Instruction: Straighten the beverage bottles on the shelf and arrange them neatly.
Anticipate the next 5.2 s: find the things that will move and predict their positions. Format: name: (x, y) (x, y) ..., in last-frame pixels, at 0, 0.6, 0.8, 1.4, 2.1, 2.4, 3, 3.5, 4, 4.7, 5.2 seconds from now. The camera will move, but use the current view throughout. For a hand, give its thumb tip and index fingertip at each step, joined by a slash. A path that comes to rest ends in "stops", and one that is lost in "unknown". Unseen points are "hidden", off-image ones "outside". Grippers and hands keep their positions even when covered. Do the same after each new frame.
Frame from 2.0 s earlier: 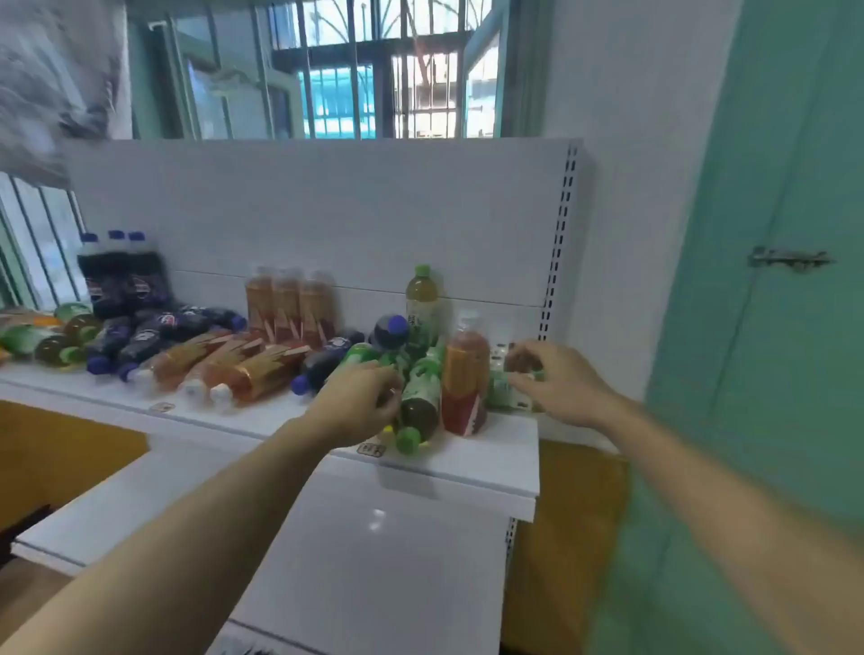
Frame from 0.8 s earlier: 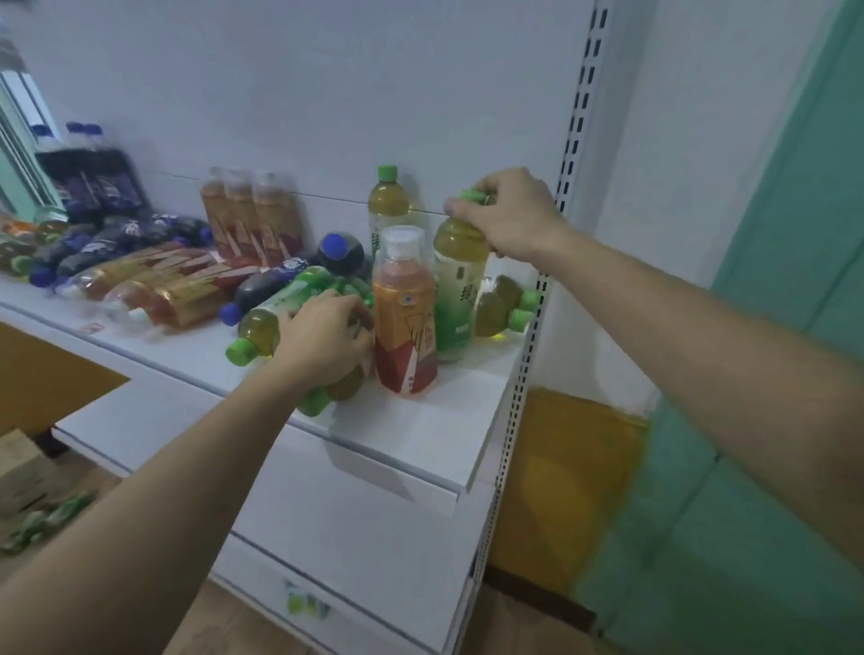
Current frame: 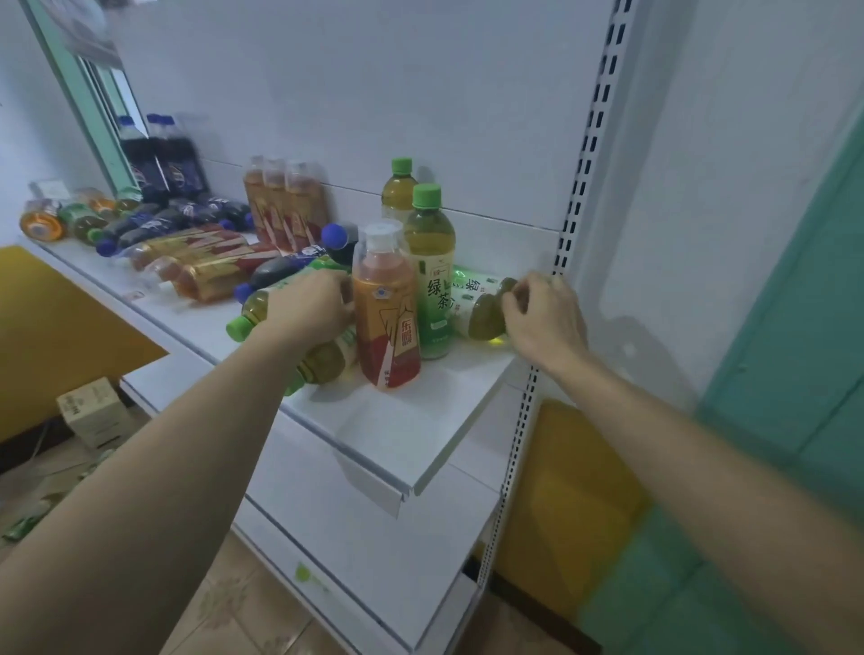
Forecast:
green tea bottle: (479, 312) (471, 244) (448, 215) stops
green tea bottle: (479, 281) (479, 281) (479, 281) (493, 294) (492, 247) (489, 212) stops
green tea bottle: (327, 359) (327, 359) (327, 359) (327, 359) (327, 359) (327, 359) (327, 359) (327, 359) (305, 292) (387, 259) (360, 237)
left hand: (351, 298)/(352, 298) (350, 305)/(353, 290) (346, 301)/(348, 298) (344, 301)/(343, 299) (346, 302)/(345, 303) (349, 304)/(346, 306) (316, 291)/(338, 288) (307, 295)/(325, 295) (294, 281)/(325, 287) (295, 276)/(307, 294) (300, 271)/(295, 287)
right hand: (506, 292)/(512, 299) (468, 184)/(478, 185) (428, 189)/(432, 186) (516, 292)/(522, 289) (479, 184)/(504, 178) (499, 182)/(520, 164) (464, 320)/(466, 316) (280, 358)/(300, 370) (255, 292)/(269, 280) (355, 199)/(378, 159) (251, 324)/(278, 315)

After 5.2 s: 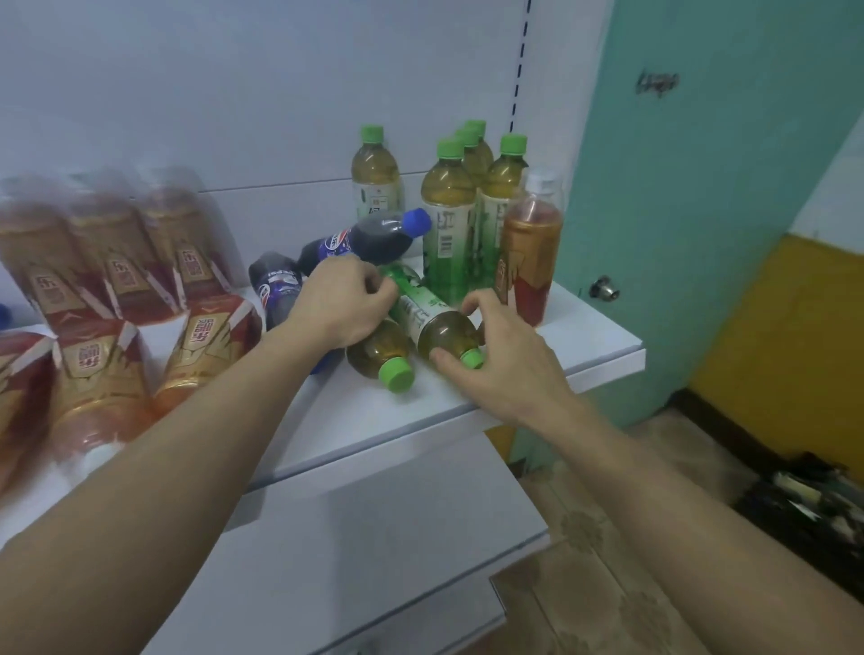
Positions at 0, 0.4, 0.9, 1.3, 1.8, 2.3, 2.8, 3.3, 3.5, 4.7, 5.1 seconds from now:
green tea bottle: (432, 320) (428, 268) (418, 257) (411, 263) stops
Pepsi bottle: (367, 240) (367, 240) (367, 240) (367, 240) (367, 240) (357, 257) (316, 250) (316, 250) (316, 250) (186, 209) outside
left hand: (390, 279)/(367, 308) (351, 284)/(345, 289) (309, 301)/(305, 300) (312, 300)/(307, 298) (308, 305)/(305, 303) (311, 302)/(306, 301) (310, 301)/(307, 306) (290, 302)/(305, 292) (292, 308)/(310, 286) (253, 294)/(274, 290) (236, 286)/(251, 279)
right hand: (430, 351)/(459, 316) (427, 227)/(453, 220) (396, 172)/(417, 170) (461, 214)/(451, 205) (444, 285)/(433, 277) (441, 240)/(435, 246) (430, 149)/(419, 207) (318, 158)/(338, 170) (292, 178)/(308, 179) (315, 187)/(305, 188) (274, 247)/(257, 220)

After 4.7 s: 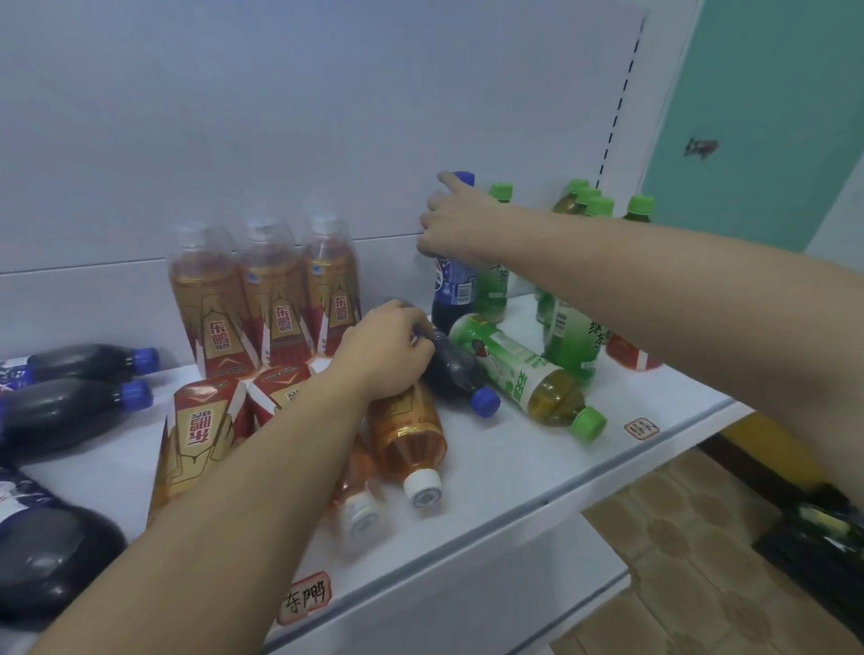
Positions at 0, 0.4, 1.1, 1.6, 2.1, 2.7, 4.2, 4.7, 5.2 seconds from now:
green tea bottle: (524, 374) (524, 374) (524, 374) (524, 374) (524, 374) (514, 373) (509, 299) stops
Pepsi bottle: (455, 270) (459, 244) stops
Pepsi bottle: (452, 367) (452, 367) (431, 304) (404, 264) (409, 239) stops
gold and red energy drink bottle: (405, 425) (405, 425) (405, 425) (405, 425) (405, 425) (405, 425) (396, 419) (399, 366) (385, 363)
left hand: (423, 340)/(433, 336) (409, 333)/(409, 325) (409, 346)/(396, 352) (408, 348)/(396, 344) (411, 347)/(397, 345) (479, 386)/(461, 360) (272, 436)/(282, 411) (269, 436)/(277, 407) (271, 425)/(279, 403)
right hand: (462, 239)/(448, 240) (449, 297)/(432, 272) (457, 295)/(453, 267) (389, 195)/(404, 197) (429, 236)/(430, 210) (539, 429)/(549, 359) (413, 490)/(371, 451) (394, 289)/(379, 265) (357, 478)/(354, 411)

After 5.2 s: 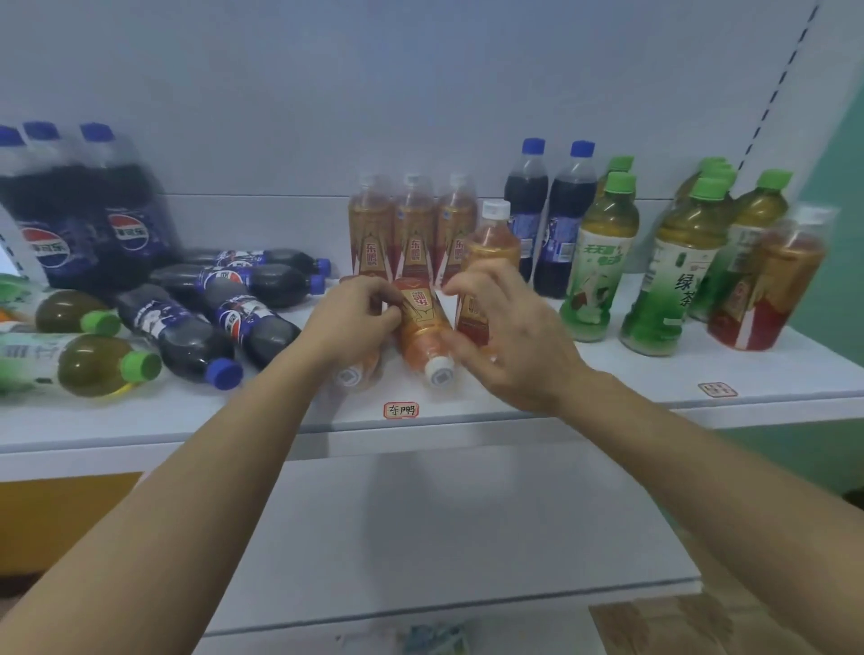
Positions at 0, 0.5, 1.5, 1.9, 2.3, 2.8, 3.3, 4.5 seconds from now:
gold and red energy drink bottle: (423, 328) (432, 328) (369, 263) (191, 235) stops
gold and red energy drink bottle: (356, 358) (356, 358) (356, 358) (342, 315) (336, 298) (345, 266) (338, 262) (338, 262)
Pepsi bottle: (250, 261) (250, 261) (250, 261) (250, 261) (250, 261) (250, 261) (250, 261) (240, 240)
left hand: (397, 304)/(404, 294) (388, 304)/(398, 305) (310, 294)/(326, 299) (313, 302)/(285, 325) (314, 302)/(295, 326) (314, 302)/(300, 326) (298, 290)/(291, 308) (140, 285)/(163, 285)
right hand: (448, 324)/(453, 283) (424, 389)/(438, 331) (407, 210)/(408, 173) (317, 347)/(354, 328) (332, 279)/(353, 269) (326, 199)/(345, 198) (314, 193)/(330, 164) (297, 212)/(287, 214)

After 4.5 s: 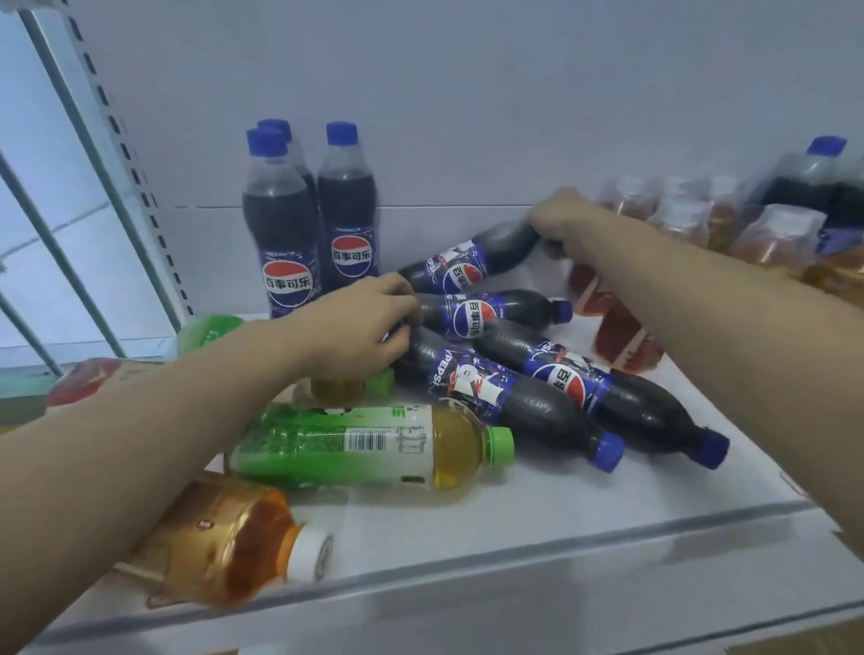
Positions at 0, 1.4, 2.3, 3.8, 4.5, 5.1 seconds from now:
Pepsi bottle: (466, 261) (398, 211) stops
Pepsi bottle: (479, 312) (479, 310) (442, 238) (444, 217) stops
Pepsi bottle: (601, 392) (601, 392) (601, 392) (586, 265) (551, 247) (551, 247)
left hand: (410, 328)/(419, 325) (406, 330)/(424, 324) (410, 331)/(420, 326) (542, 361)/(522, 330) (402, 365)/(405, 366) (389, 359)/(403, 369)
right hand: (535, 227)/(532, 230) (511, 269)/(534, 308) (415, 146)/(443, 142) (576, 186)/(608, 173) (582, 209)/(600, 191) (552, 392)/(589, 378)

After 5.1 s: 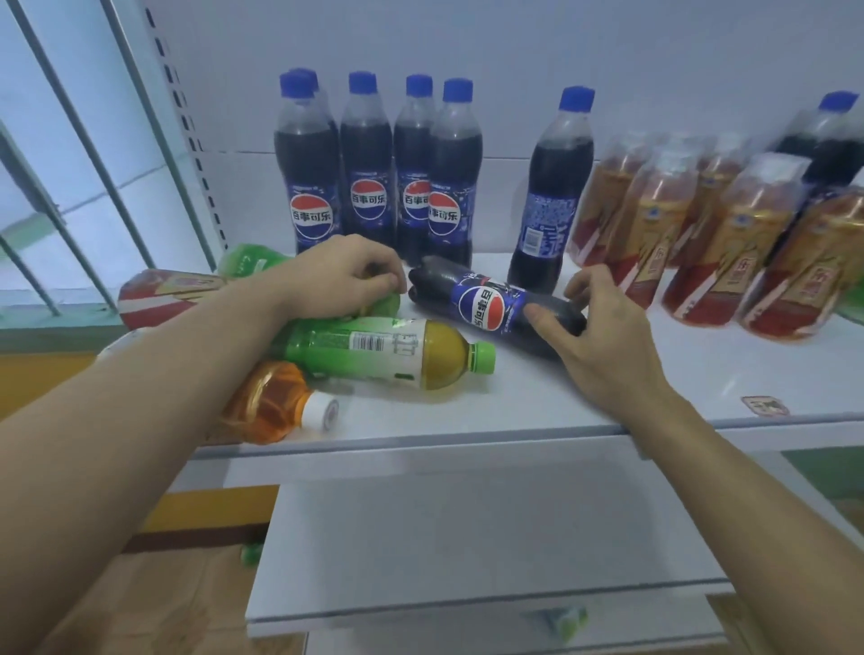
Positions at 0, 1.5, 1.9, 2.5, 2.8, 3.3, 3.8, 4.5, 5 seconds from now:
Pepsi bottle: (497, 308) (437, 164) stops
green tea bottle: (270, 267) (270, 267) (302, 266) (235, 196) stops
green tea bottle: (378, 351) (378, 351) (378, 351) (378, 351) (378, 351) (416, 348) (431, 245) (405, 206) (405, 206)
gold and red energy drink bottle: (173, 297) (173, 297) (173, 297) (173, 297) (173, 297) (173, 297) (173, 297) (206, 314) (208, 257)
left hand: (395, 281)/(406, 292) (265, 239)/(275, 249) (244, 263)/(251, 275) (238, 263)/(229, 278) (243, 262)/(236, 280) (249, 269)/(245, 285) (285, 283)/(284, 299) (180, 260)/(201, 268) (200, 284)/(229, 271)
right hand: (533, 311)/(569, 302) (363, 214)/(371, 197) (362, 250)/(376, 259) (192, 124)/(231, 107) (220, 123)/(245, 97) (480, 384)/(461, 341) (420, 124)/(435, 140) (310, 295)/(324, 285) (280, 166)/(300, 169)

